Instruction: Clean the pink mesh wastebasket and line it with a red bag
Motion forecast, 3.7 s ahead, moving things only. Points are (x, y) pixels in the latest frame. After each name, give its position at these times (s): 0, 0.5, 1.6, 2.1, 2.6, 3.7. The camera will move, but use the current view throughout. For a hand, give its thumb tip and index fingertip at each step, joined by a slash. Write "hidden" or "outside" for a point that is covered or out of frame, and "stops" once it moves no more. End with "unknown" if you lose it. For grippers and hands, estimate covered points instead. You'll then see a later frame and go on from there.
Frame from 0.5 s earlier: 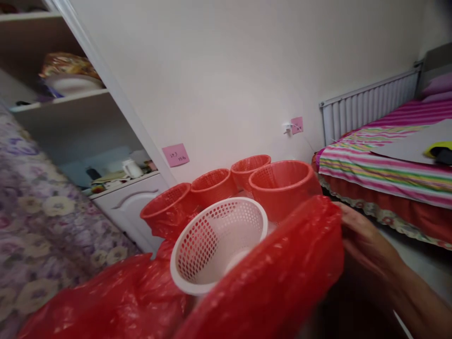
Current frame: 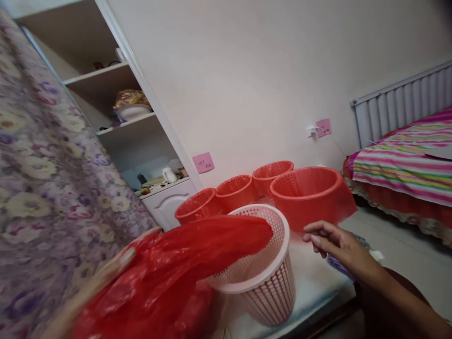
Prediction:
red plastic bag: hidden hidden (253, 274) (259, 279) (244, 257) (248, 235)
right hand: (310, 237)/(304, 232) (280, 252)/(266, 225) (322, 259)/(313, 248) (300, 249)/(285, 215) (283, 216)/(278, 213) (277, 213)/(273, 209)

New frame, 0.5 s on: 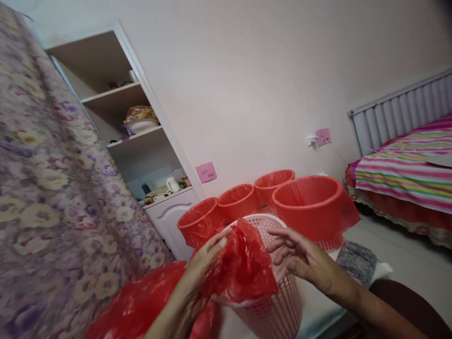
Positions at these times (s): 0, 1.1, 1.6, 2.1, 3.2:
red plastic bag: hidden (257, 286) (263, 290) (249, 268) (252, 245)
right hand: (283, 261)/(270, 234) (327, 270)/(318, 259) (304, 260)/(288, 225) (287, 225)/(281, 222) (280, 222)/(277, 218)

